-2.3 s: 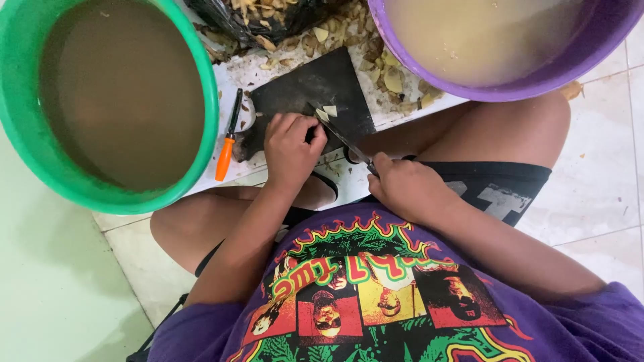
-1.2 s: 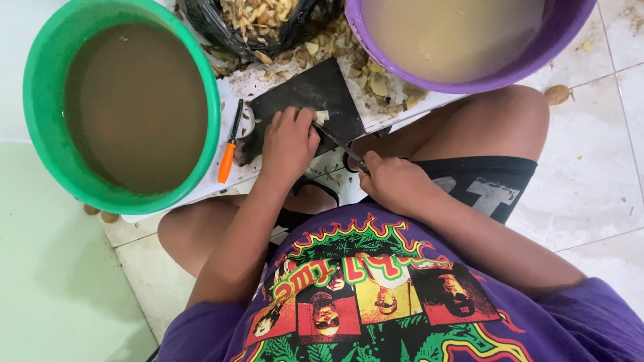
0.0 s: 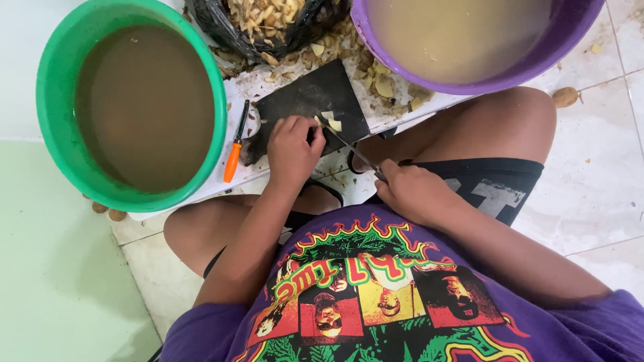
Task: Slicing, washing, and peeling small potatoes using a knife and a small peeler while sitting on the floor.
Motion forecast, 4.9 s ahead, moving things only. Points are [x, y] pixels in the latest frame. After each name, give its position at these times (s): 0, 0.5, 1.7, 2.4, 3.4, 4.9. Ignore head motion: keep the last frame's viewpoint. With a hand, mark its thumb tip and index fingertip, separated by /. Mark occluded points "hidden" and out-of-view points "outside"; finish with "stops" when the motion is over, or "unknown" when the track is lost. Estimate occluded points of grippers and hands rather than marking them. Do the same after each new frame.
kitchen knife with wooden handle: [359, 155] [350, 150] [335, 140] [334, 136] [361, 158] [342, 145]
right hand: [380, 180]/[391, 182] [372, 178]/[382, 176] [358, 170]/[372, 173] [356, 168]/[367, 169] [380, 186]/[393, 185] [362, 176]/[377, 175]

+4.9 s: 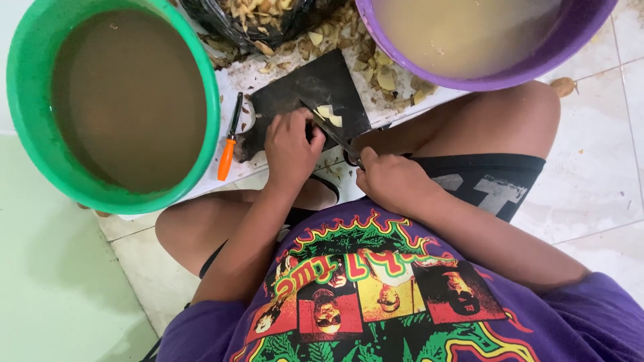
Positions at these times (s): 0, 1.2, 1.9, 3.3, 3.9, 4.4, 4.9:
kitchen knife with wooden handle: [340, 140] [353, 148] [353, 153] [361, 151] [362, 155] [354, 150] [339, 139]
right hand: [361, 171]/[376, 170] [373, 181]/[389, 180] [373, 183]/[389, 183] [378, 179]/[394, 180] [380, 182]/[396, 183] [373, 178]/[390, 181] [362, 168]/[375, 169]

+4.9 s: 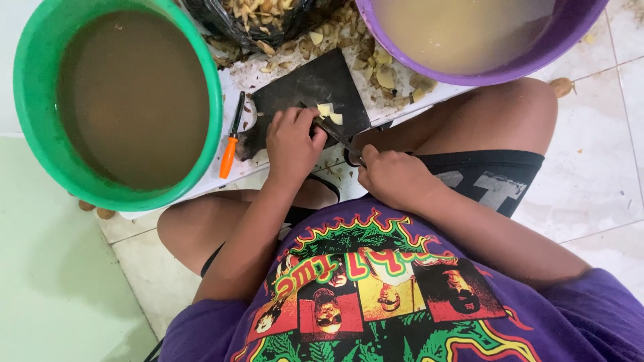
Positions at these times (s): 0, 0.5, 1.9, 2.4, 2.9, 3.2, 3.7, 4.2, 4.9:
kitchen knife with wooden handle: [340, 139] [358, 149] [347, 144] [346, 141] [348, 138] [353, 141] [365, 152] [359, 149] [351, 144]
right hand: [362, 168]/[376, 169] [375, 176]/[390, 177] [367, 171]/[382, 172] [368, 170]/[381, 169] [369, 167]/[383, 167] [372, 168]/[386, 167] [383, 180]/[398, 179] [379, 178]/[392, 179] [370, 172]/[386, 172]

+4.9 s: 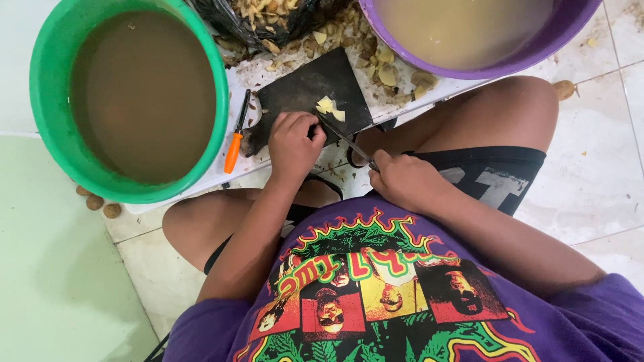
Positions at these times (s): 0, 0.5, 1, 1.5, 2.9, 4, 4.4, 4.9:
kitchen knife with wooden handle: [352, 145] [346, 142] [346, 142] [345, 133] [350, 147] [363, 135] [381, 136] [363, 126]
left hand: [314, 126]/[316, 121] [315, 125]/[312, 121] [316, 125]/[314, 122] [315, 123]/[316, 121] [314, 125]/[316, 124] [322, 126]/[338, 107] [309, 120]/[312, 91] [317, 116]/[318, 89]
right hand: [371, 172]/[387, 172] [369, 173]/[381, 173] [369, 172]/[382, 171] [370, 165]/[379, 178] [372, 174]/[386, 174] [388, 164]/[406, 160] [395, 175]/[404, 155] [379, 157]/[378, 151]

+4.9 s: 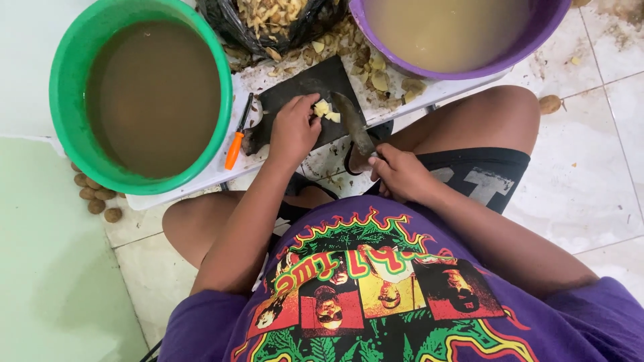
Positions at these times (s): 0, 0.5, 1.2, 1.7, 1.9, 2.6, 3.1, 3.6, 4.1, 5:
kitchen knife with wooden handle: [359, 132] [348, 134] [347, 132] [447, 57] [488, 26] [476, 7] [300, 94] [340, 101] stops
small peeled potato pieces: [324, 110] [326, 108] [326, 107] outside outside hidden hidden hidden hidden hidden
left hand: [314, 122]/[316, 96] [320, 118]/[319, 96] [311, 121]/[309, 106] [293, 135]/[287, 115] [310, 142]/[296, 119] [312, 148]/[308, 149] [289, 141]/[290, 157] [408, 16]/outside [409, 15]/[400, 10] [411, 72]/[398, 54]
right hand: [374, 161]/[373, 156] [367, 153]/[363, 151] [372, 152]/[362, 156] [469, 94]/[452, 75] [494, 84]/[502, 51] [468, 73]/[488, 38] [340, 113]/[336, 95] outside outside/[470, 5] [441, 57]/[435, 50]

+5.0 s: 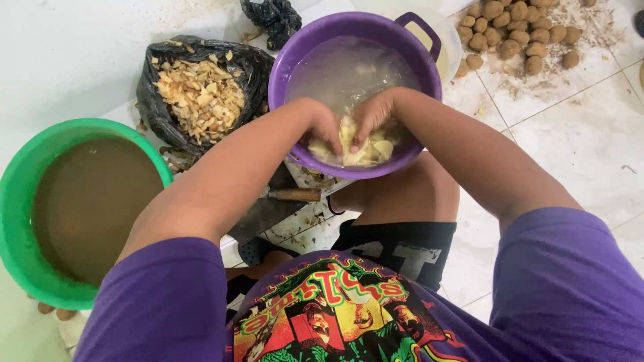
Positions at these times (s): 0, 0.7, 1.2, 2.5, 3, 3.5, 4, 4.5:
handful of wet potato slices: [352, 143] [348, 86] [350, 85] [351, 97] [349, 100] [349, 119] [357, 151] [357, 145]
left hand: [339, 164]/[329, 150] [341, 96]/[333, 100] [330, 95]/[330, 91] [328, 85]/[336, 86] [328, 110]/[343, 86] [332, 142]/[331, 134] [333, 155]/[330, 150] [339, 170]/[343, 141]
right hand: [360, 150]/[356, 145] [356, 90]/[370, 96] [370, 89]/[368, 95] [362, 84]/[364, 98] [369, 92]/[363, 82] [372, 114]/[376, 120] [363, 133]/[369, 136] [365, 151]/[359, 150]

